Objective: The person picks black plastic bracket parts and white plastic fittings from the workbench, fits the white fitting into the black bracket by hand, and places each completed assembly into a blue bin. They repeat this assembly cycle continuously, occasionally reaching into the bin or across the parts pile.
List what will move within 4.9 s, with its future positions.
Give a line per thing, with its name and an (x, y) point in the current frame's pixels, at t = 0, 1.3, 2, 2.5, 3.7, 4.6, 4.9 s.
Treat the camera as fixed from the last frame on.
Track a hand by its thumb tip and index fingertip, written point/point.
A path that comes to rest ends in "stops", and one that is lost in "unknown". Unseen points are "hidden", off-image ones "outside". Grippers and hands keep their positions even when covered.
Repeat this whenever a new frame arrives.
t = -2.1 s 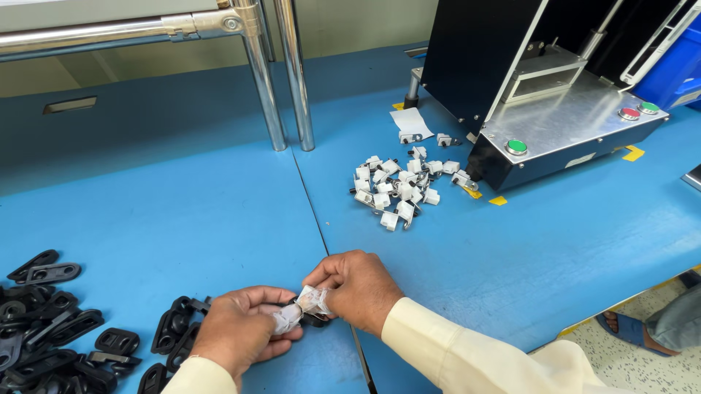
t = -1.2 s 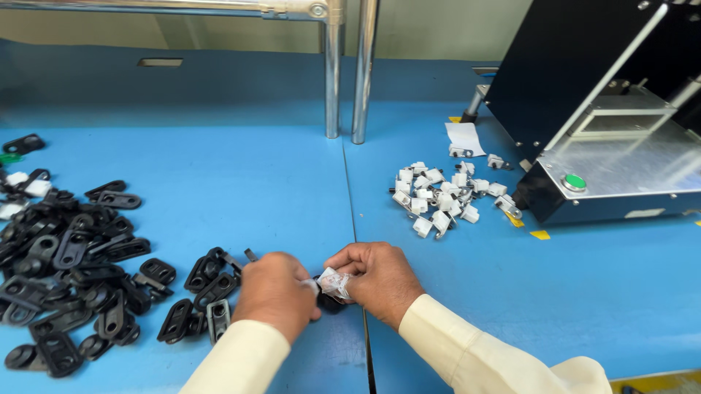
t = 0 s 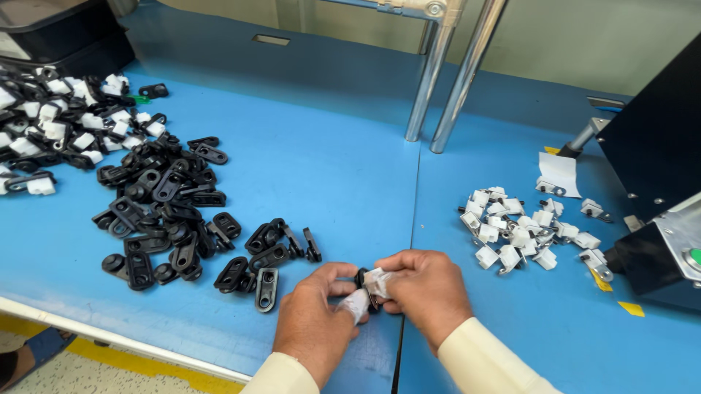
black plastic bracket: (365, 288) (352, 280) (369, 286) (387, 277) (406, 286) (449, 293) (442, 294)
white plastic fitting: (375, 280) (360, 271) (371, 281) (380, 266) (394, 282) (444, 292) (439, 289)
left hand: (355, 302)/(352, 269) (357, 296)/(348, 279) (359, 308)/(364, 271) (373, 293)/(372, 261) (392, 273)/(398, 278) (443, 296)/(435, 293) (431, 296)/(429, 296)
right hand: (386, 280)/(376, 268) (381, 257)/(376, 264) (388, 289)/(377, 295) (401, 287)/(393, 292) (451, 272)/(430, 291) (468, 275)/(453, 279) (455, 293)/(447, 302)

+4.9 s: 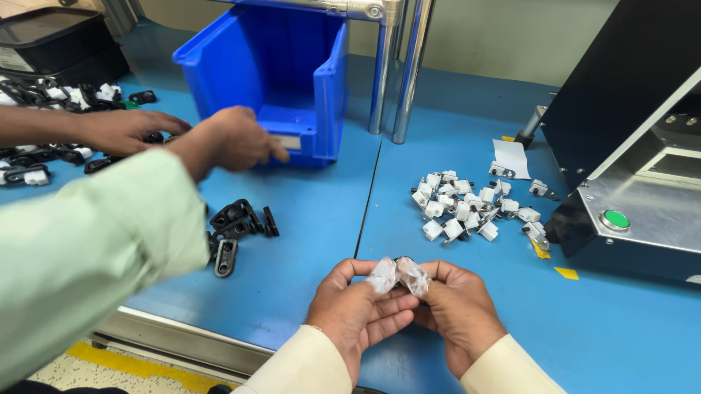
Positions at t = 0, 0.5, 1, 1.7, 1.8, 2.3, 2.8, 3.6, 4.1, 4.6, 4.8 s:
black plastic bracket: (398, 269) (390, 261) (385, 267) (374, 290) (371, 287) (382, 288) (384, 267) (373, 271) (372, 268) (340, 245) (298, 167)
white plastic fitting: (394, 264) (390, 262) (392, 272) hidden hidden hidden (384, 271) (383, 269) (378, 264) (355, 250) (321, 163)
left hand: (384, 269)/(384, 271) (376, 257)/(375, 261) (375, 280)/(376, 264) (364, 294)/(373, 276) (362, 291)/(370, 274) (378, 267)/(372, 273) (372, 249)/(370, 265) (345, 245)/(363, 260) (354, 266)/(364, 261) (324, 255)/(331, 232) (268, 235)/(273, 210)
right hand: (412, 269)/(406, 279) (412, 267)/(397, 270) (414, 263)/(398, 279) (403, 288)/(396, 290) (401, 281)/(392, 287) (398, 276)/(389, 279) (426, 250)/(402, 275) (400, 263)/(393, 268) (390, 259)/(387, 259) (361, 239)/(355, 238) (321, 147)/(320, 135)

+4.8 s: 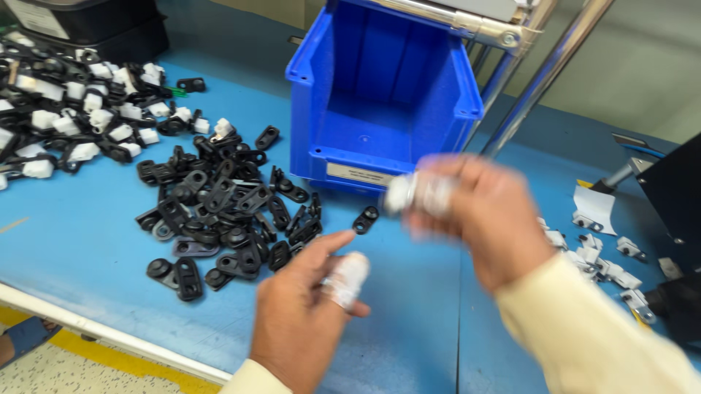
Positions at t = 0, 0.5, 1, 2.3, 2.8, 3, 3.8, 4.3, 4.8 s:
black plastic bracket: (391, 201) (392, 146) stops
white plastic fitting: (401, 193) (397, 142) stops
black plastic bracket: (365, 220) (389, 246) (410, 268) (413, 320) (417, 328) (417, 331) (404, 312) (414, 321) (411, 324)
white plastic fitting: hidden hidden (525, 307) (469, 285) (448, 296) (433, 304) (425, 289) (424, 308) (421, 316)
left hand: (354, 275)/(357, 244) (362, 232)/(367, 218) (397, 259)/(397, 263) (416, 297)/(405, 287) (412, 307)/(403, 302) (409, 310)/(404, 303) (394, 297)/(389, 297) (398, 302)/(392, 309) (398, 307)/(396, 303)
right hand: (430, 188)/(423, 171) (473, 316)/(461, 292) (529, 319)/(533, 294) (476, 293)/(472, 265) (448, 304)/(462, 276) (435, 318)/(442, 284) (429, 299)/(434, 283) (426, 320)/(434, 301) (429, 332)/(432, 298)

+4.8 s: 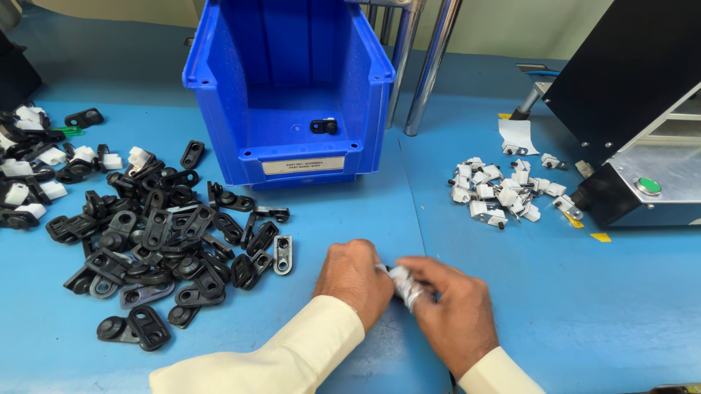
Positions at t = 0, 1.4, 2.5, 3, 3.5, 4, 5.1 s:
black plastic bracket: (392, 285) (398, 277) (392, 267) (392, 263) (392, 256) (398, 260) (383, 256)
white plastic fitting: (399, 275) (402, 264) (403, 262) (403, 258) (389, 241) (399, 253) (380, 250)
left hand: (376, 273)/(374, 271) (383, 282)/(377, 281) (392, 286)/(387, 275) (390, 284)/(387, 278) (378, 266)/(385, 234) (398, 276)/(402, 244) (382, 270)/(375, 242)
right hand: (410, 286)/(404, 255) (408, 266)/(399, 254) (411, 254)/(405, 260) (410, 251)/(404, 255) (426, 238)/(418, 250) (418, 264)/(412, 269) (409, 267)/(395, 263)

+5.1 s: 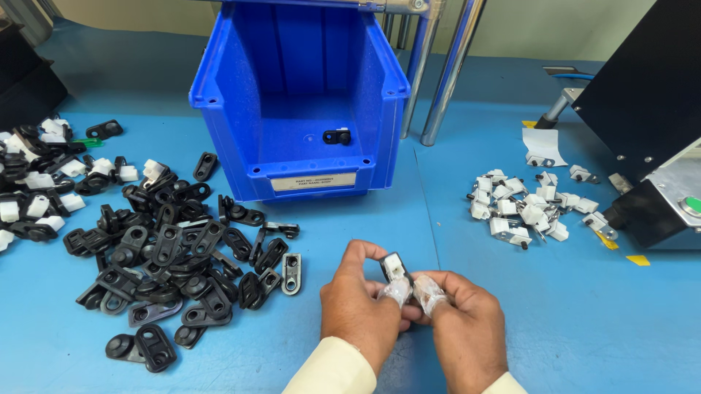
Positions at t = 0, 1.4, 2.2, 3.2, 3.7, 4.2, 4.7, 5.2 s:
black plastic bracket: (396, 274) (407, 272) (411, 284) (410, 293) (359, 207) (308, 120) hidden hidden
white plastic fitting: (393, 267) (404, 268) (406, 278) (403, 289) (355, 210) (307, 131) hidden hidden
left hand: (394, 290)/(387, 260) (404, 266)/(406, 263) (405, 275)/(418, 286) (397, 291)/(412, 300) (411, 291)/(418, 295) (272, 240)/(248, 215) (288, 128)/(258, 105) (238, 142)/(237, 137)
right hand: (423, 286)/(408, 281) (440, 271)/(419, 281) (439, 268)/(423, 278) (427, 306)/(430, 284) (433, 291)/(419, 284) (395, 231)/(400, 192) (387, 126)/(403, 114) (412, 174)/(419, 158)

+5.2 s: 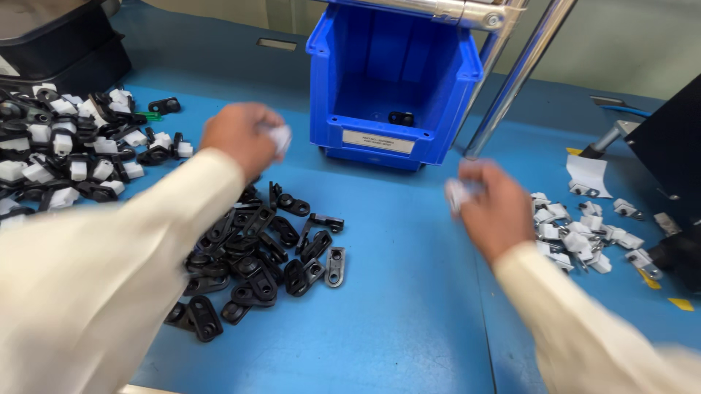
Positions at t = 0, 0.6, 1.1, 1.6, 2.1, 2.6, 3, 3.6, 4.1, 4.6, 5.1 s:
black plastic bracket: (335, 267) (342, 268) (402, 297) (402, 314) (407, 309) (416, 318) (427, 320) (426, 317) (441, 322) (436, 315) (432, 308)
white plastic fitting: hidden hidden (533, 279) (527, 292) (515, 300) (496, 278) (471, 287) (437, 291) (447, 301) (429, 305) (437, 295)
left hand: (287, 134)/(286, 129) (330, 254)/(349, 242) (395, 287)/(394, 266) (395, 301)/(388, 289) (406, 303)/(397, 277) (414, 300)/(403, 284) (416, 297)/(403, 298) (408, 300)/(404, 304) (415, 302)/(411, 295) (410, 304)/(411, 296) (418, 314)/(422, 289)
right hand: (453, 187)/(461, 172) (551, 278)/(563, 262) (575, 300)/(568, 276) (526, 304)/(530, 280) (519, 304)/(516, 282) (491, 282)/(499, 270) (467, 291)/(478, 275) (440, 298)/(446, 274) (453, 314)/(454, 284) (435, 318)/(432, 285) (447, 301)/(438, 281)

